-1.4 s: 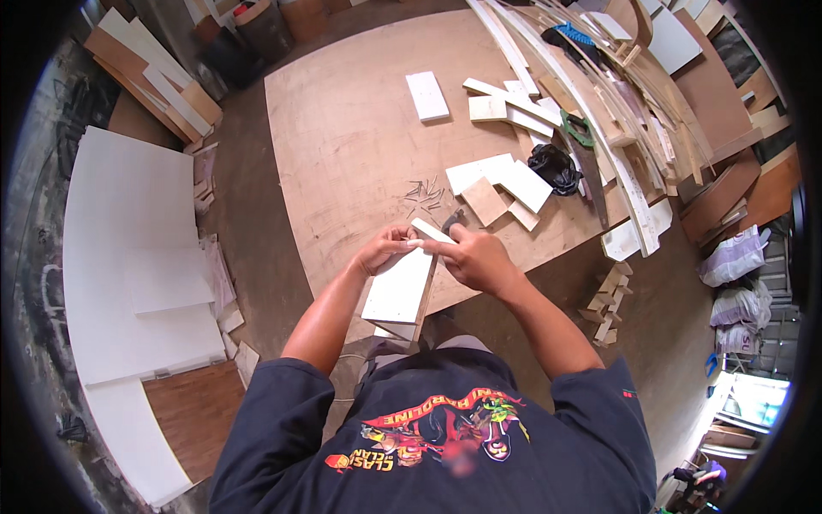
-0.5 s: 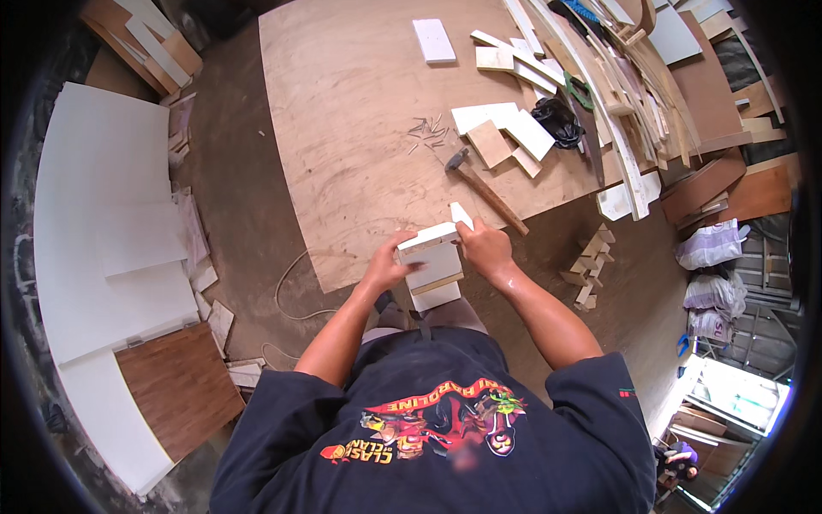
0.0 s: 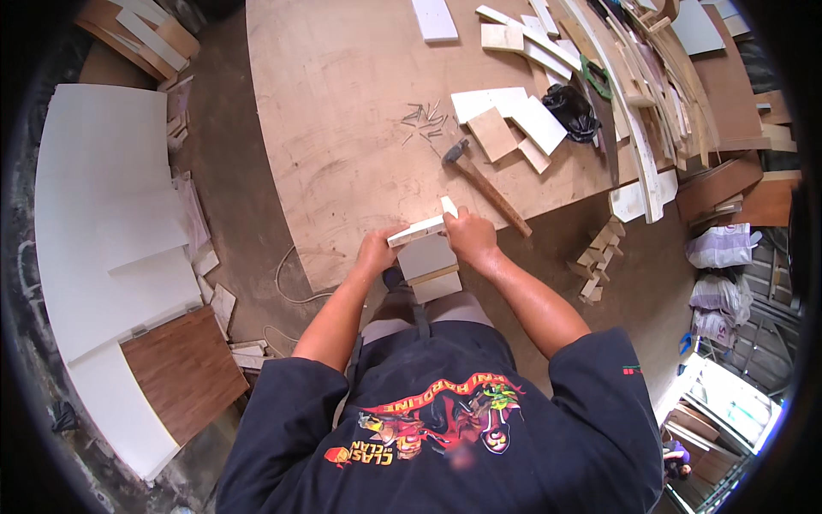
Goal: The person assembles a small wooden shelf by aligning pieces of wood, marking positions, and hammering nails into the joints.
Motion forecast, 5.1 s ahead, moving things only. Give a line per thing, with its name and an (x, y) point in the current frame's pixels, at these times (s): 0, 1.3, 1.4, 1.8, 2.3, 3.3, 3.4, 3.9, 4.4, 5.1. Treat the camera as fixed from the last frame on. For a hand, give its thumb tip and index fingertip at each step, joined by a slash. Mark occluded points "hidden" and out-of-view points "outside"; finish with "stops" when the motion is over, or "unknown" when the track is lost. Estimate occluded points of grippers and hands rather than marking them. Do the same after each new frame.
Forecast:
white zigzag wooden shelf assembly: (428, 258) (419, 243) stops
small white-faced plywood board: (450, 208) (456, 214) (460, 216) (444, 219) (403, 206) (399, 203) (405, 199) (399, 195) stops
left hand: (405, 244)/(407, 228) (396, 226)/(399, 212) (396, 226)/(400, 212) (399, 227)/(402, 212) (399, 226)/(401, 215) (382, 210)/(388, 216) (381, 210)/(386, 215) (379, 207)/(386, 212) (393, 237)/(381, 215) (397, 255)/(400, 266)
right hand: (444, 232)/(454, 226) (469, 205)/(464, 196) (475, 204)/(471, 200) (461, 234)/(458, 212) (383, 193)/(382, 179) (387, 180)/(393, 165) (409, 171)/(417, 158) (426, 194)/(431, 193) stops

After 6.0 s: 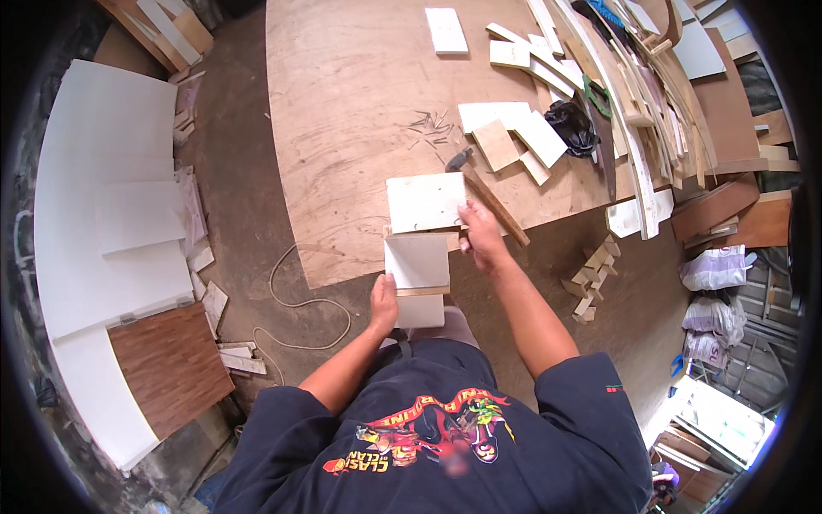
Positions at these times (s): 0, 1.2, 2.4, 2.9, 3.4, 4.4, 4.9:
white zigzag wooden shelf assembly: (417, 272) (366, 192) (395, 195) (397, 196) (393, 192) (383, 123) (366, 119)
small white-faced plywood board: (426, 203) (483, 160) (447, 136) (445, 137) (469, 136) (402, 237) (414, 227)
left hand: (389, 274)/(398, 279) (328, 183)/(351, 177) (382, 213)/(413, 223) (379, 172)/(365, 162) (378, 161)/(366, 181) (343, 98)/(355, 103) (321, 103)/(337, 107)
right hand: (462, 204)/(455, 207) (496, 198)/(491, 196) (467, 156)/(457, 152) (464, 155)/(457, 152) (480, 164)/(485, 152) (430, 240)/(429, 228) (425, 232)/(426, 224)

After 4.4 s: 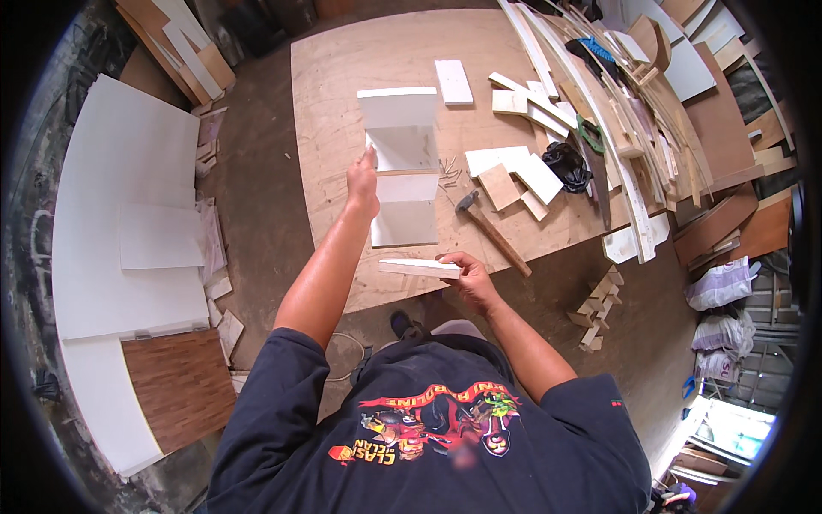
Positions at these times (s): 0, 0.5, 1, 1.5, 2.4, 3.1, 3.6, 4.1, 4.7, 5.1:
white zigzag wooden shelf assembly: (402, 170) (387, 166) (377, 183) (375, 186) (386, 220) (382, 212) (374, 225) (384, 227) (384, 224) (387, 220)
small white-faced plywood board: (419, 269) (429, 262) (417, 267) (422, 283) (455, 246) (459, 235) (454, 208) (413, 155) (408, 151) (407, 144)
left hand: (368, 147)/(378, 152) (349, 151)/(362, 154) (337, 172)/(351, 172) (334, 176)/(349, 174) (348, 208)/(359, 201) (348, 197)/(361, 196) (346, 203)/(359, 201) (359, 203)/(370, 205) (361, 198)/(369, 202) (363, 196)/(373, 198)
right hand: (443, 271)/(442, 260) (438, 266)/(439, 259) (417, 275)/(423, 254) (416, 267)/(416, 255) (470, 243)/(471, 235) (475, 240)/(479, 231) (469, 221)/(472, 208) (431, 180)/(427, 156) (421, 192)/(419, 162) (421, 188)/(418, 156)

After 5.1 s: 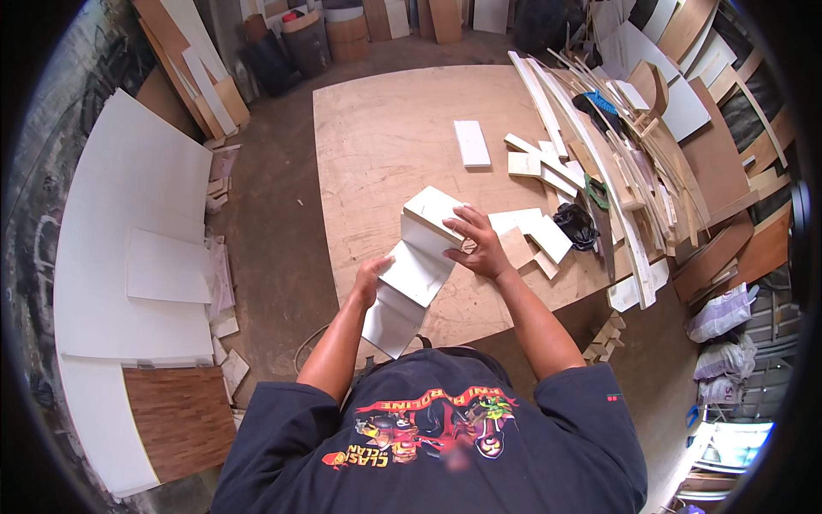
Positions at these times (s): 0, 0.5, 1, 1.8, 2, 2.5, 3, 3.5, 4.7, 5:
white zigzag wooden shelf assembly: (410, 280) (399, 258) (394, 268) (400, 274) (402, 271) (392, 270) (389, 271) (384, 270) (388, 268) (394, 279)
small white-faced plywood board: (435, 212) (475, 207) (471, 249) (461, 256) (463, 258) (460, 258) (460, 254) (453, 249) (476, 253) (476, 267)
left hand: (388, 256)/(396, 258) (372, 243)/(387, 244) (365, 283)/(376, 274) (391, 292)/(399, 305) (413, 293)/(389, 280) (450, 294)/(440, 232) (447, 294)/(436, 231) (443, 286)/(428, 225) (441, 292)/(432, 231) (440, 308)/(448, 251)
right hand: (447, 254)/(447, 224) (481, 220)/(490, 211) (472, 264)/(483, 251) (461, 272)/(469, 262) (462, 273)/(470, 263) (453, 283)/(463, 265) (449, 290)/(455, 267) (443, 285)/(449, 261) (501, 252)/(493, 255) (499, 260)/(493, 268)

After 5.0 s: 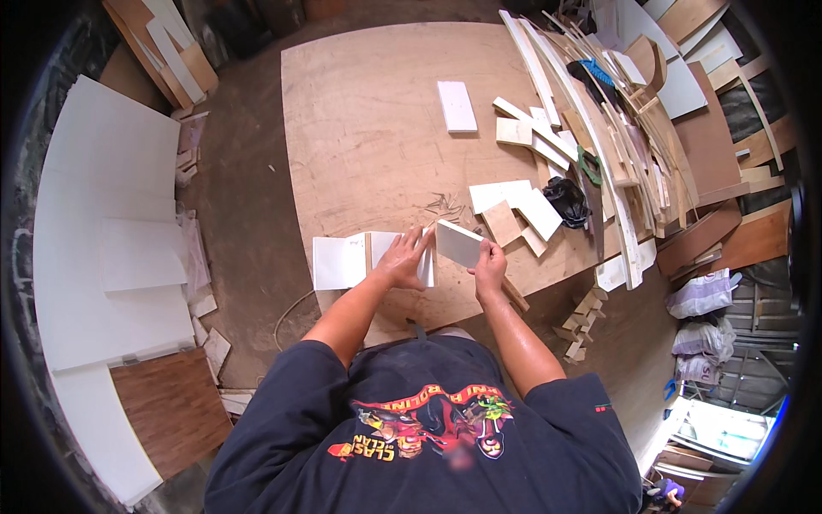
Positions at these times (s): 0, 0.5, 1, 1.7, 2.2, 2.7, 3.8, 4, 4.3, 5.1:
white zigzag wooden shelf assembly: (371, 257) (373, 266) (370, 258) (382, 264) (377, 268) (370, 262) (370, 247) (373, 248) (378, 254) (385, 273)
small white-faced plywood board: (460, 244) (459, 257) (448, 237) (458, 221) (451, 214) (441, 214) (454, 217) (461, 214) (462, 214) (456, 203)
left hand: (422, 288)/(429, 227) (410, 312)/(399, 285) (355, 262)/(359, 261) (356, 250)/(363, 248) (349, 250)/(361, 249) (340, 241)/(352, 242) (345, 228)/(356, 230) (347, 228)/(360, 229) (353, 233)/(365, 236) (363, 247)/(372, 254)
right hand: (485, 238)/(478, 244) (484, 249)/(477, 256) (469, 230)/(468, 232) (493, 218)/(484, 219) (490, 218)/(480, 214) (477, 215)/(468, 212) (490, 215)/(482, 215) (498, 213)/(489, 214) (500, 213)/(492, 214) (489, 193)/(484, 193)

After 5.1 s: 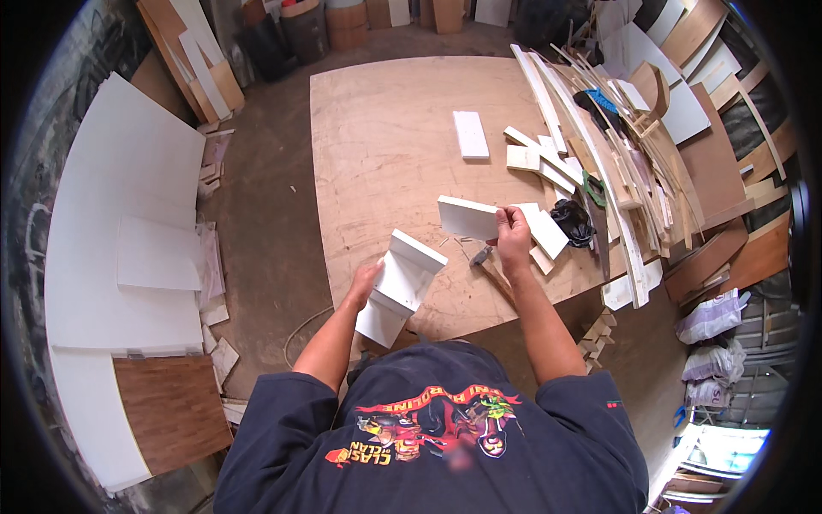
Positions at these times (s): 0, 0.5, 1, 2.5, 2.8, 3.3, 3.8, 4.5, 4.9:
white zigzag wooden shelf assembly: (399, 287) (383, 281) (391, 277) (390, 303) (395, 291) (385, 289) (383, 282) (375, 249) (379, 237)
small white-faced plywood board: (469, 218) (457, 270) (459, 275) (462, 272) (462, 272) (452, 277) (466, 279) (472, 281) (462, 286)
left hand: (381, 260)/(389, 268) (367, 269)/(369, 274) (361, 267)/(376, 264) (371, 293)/(367, 283) (366, 300)/(367, 295) (366, 296)/(361, 286) (363, 285)/(359, 269) (374, 255)/(368, 247) (385, 247)/(380, 237)
right hand: (499, 208)/(495, 209) (482, 252)/(480, 259) (483, 271)/(494, 267) (451, 316)/(450, 293) (463, 312)/(448, 299) (461, 287)/(471, 268) (478, 287)/(481, 277) (484, 292)/(487, 278) (447, 268)/(463, 241)

